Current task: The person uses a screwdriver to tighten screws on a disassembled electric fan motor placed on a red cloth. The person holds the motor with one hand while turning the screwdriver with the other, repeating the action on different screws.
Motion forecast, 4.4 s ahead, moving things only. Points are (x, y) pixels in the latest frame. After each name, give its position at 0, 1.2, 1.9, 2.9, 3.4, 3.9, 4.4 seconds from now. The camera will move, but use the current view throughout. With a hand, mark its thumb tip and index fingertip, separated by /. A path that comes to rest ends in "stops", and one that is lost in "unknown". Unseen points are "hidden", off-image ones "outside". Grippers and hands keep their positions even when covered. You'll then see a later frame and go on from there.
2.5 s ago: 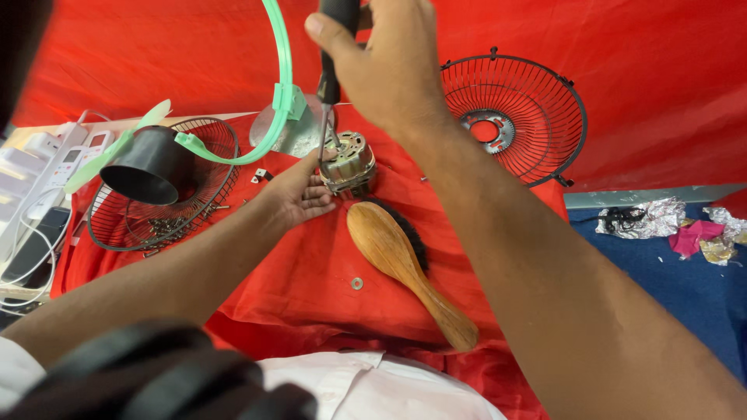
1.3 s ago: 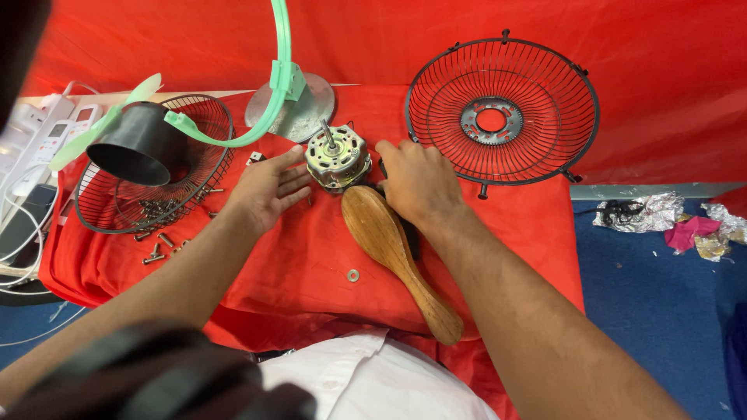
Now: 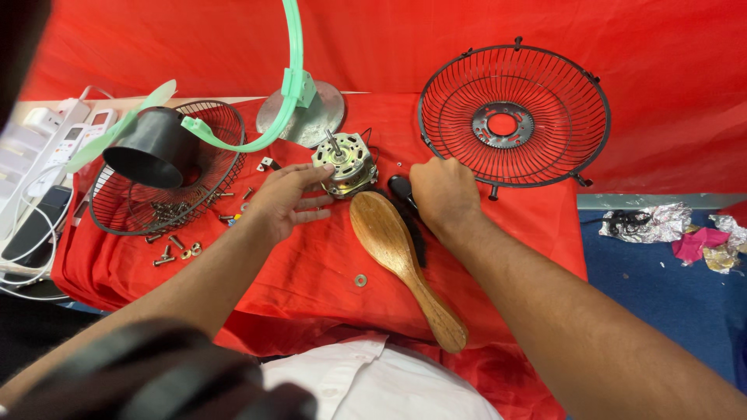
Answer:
left hand: (329, 169)/(327, 170) (326, 167)/(329, 173) (322, 167)/(328, 174) (324, 196)/(334, 189) (323, 196)/(333, 190) (324, 194)/(330, 193) (321, 193)/(328, 196)
right hand: (426, 183)/(427, 184) (434, 172)/(436, 174) (416, 167)/(417, 165) (331, 172)/(330, 170) (337, 188)/(333, 184) (395, 151)/(395, 155) (406, 152)/(407, 154)

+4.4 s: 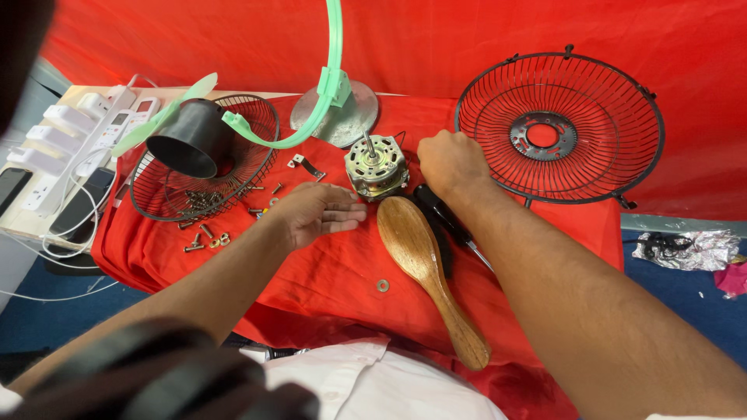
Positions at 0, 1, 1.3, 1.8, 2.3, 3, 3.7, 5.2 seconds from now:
black-handled screwdriver: (451, 223) hidden hidden hidden hidden hidden (406, 189) (358, 108)
metal fan motor: (376, 167) (361, 156) (359, 160) (360, 161) (360, 159) (362, 159) (368, 160) (365, 171)
left hand: (346, 193)/(353, 196) (349, 188)/(357, 189) (346, 204)/(352, 206) (344, 201)/(354, 197) (348, 202)/(356, 200) (337, 187)/(354, 194) (353, 153)/(354, 179) (359, 159)/(363, 194)
right hand: (434, 157)/(435, 158) (366, 186)/(361, 184) (376, 180)/(371, 181) (379, 181)/(376, 182) (380, 183)/(377, 183) (381, 184)/(376, 184) (414, 201)/(416, 180) (344, 95)/(353, 19)

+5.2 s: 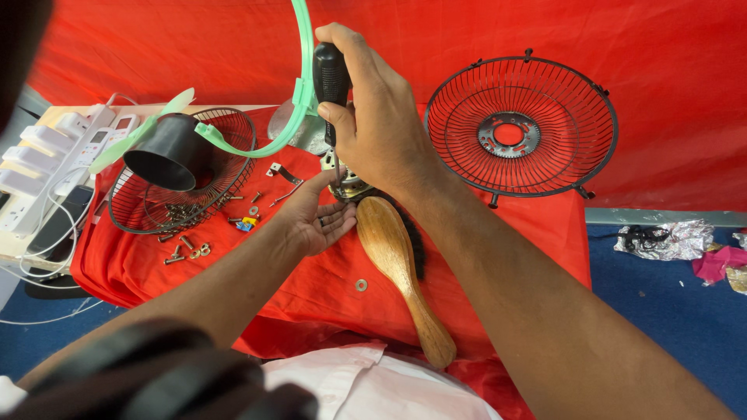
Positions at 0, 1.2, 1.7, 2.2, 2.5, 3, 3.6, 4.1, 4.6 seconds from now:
black-handled screwdriver: (333, 117) (289, 84) (295, 78) (276, 81) (276, 95) (279, 95) (284, 98) (292, 85) (293, 65)
metal fan motor: (348, 178) (349, 189) (348, 193) (351, 189) (348, 191) (354, 187) (353, 192) (357, 190) (360, 191)
right hand: (319, 104)/(322, 32) (281, 95)/(266, 26) (295, 92)/(279, 16) (266, 90)/(243, 29) (256, 112)/(239, 54) (253, 110)/(235, 56) (260, 116)/(244, 63) (277, 96)/(250, 34) (284, 72)/(265, 14)

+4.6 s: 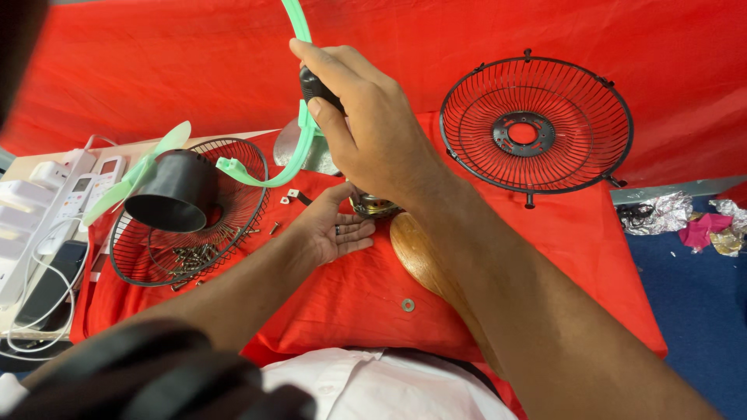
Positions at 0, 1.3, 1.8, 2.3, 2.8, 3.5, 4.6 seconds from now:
black-handled screwdriver: (321, 91) (315, 108) (311, 107) (302, 98) (312, 97) (322, 107) (314, 113)
right hand: (312, 99)/(293, 45) (283, 119)/(277, 73) (294, 122)/(272, 58) (297, 111)/(274, 59) (315, 113)/(288, 52) (322, 120)/(301, 65) (303, 124)/(277, 75)

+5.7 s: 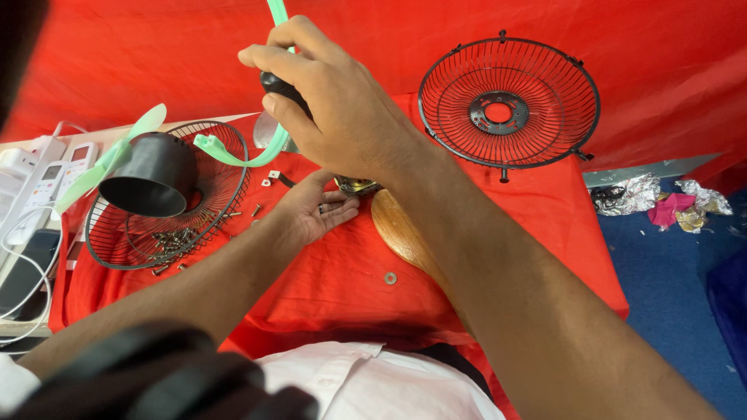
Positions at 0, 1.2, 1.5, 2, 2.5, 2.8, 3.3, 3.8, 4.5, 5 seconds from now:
black-handled screwdriver: (287, 91) (295, 83) (296, 84) (297, 73) (301, 71) (297, 82) (313, 75) (325, 79) (304, 69) (290, 68)
right hand: (267, 97)/(244, 54) (275, 88)/(267, 41) (276, 92)/(253, 49) (294, 85)/(267, 22) (304, 83)/(279, 26) (282, 93)/(265, 38) (312, 91)/(291, 16) (322, 106)/(310, 43) (296, 83)/(280, 25) (285, 79)/(268, 25)

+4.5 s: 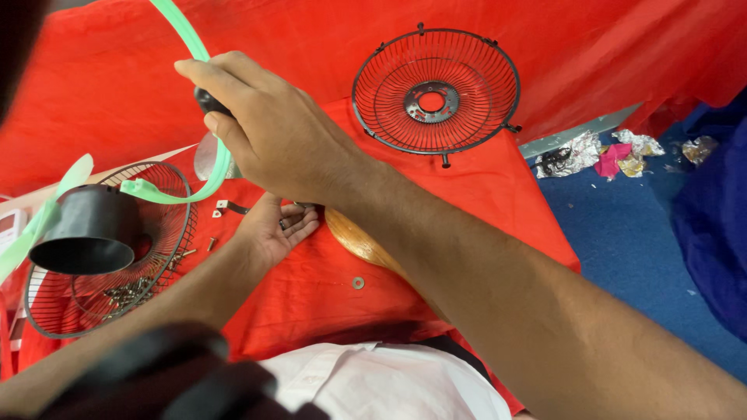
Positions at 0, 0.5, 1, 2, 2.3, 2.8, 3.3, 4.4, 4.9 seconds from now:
black-handled screwdriver: (214, 103) (201, 104) (203, 107) (234, 106) (227, 119) (219, 121) (226, 119) (215, 107) (227, 115)
metal fan motor: (305, 204) (304, 204) (307, 199) (320, 191) (312, 197) (308, 200) (308, 200) hidden (310, 198)
right hand: (210, 118)/(176, 65) (198, 116)/(166, 66) (196, 114)/(161, 73) (213, 101)/(183, 58) (203, 132)/(185, 92) (193, 132)/(173, 97) (200, 130)/(187, 90) (200, 115)/(188, 65) (195, 118)/(187, 87)

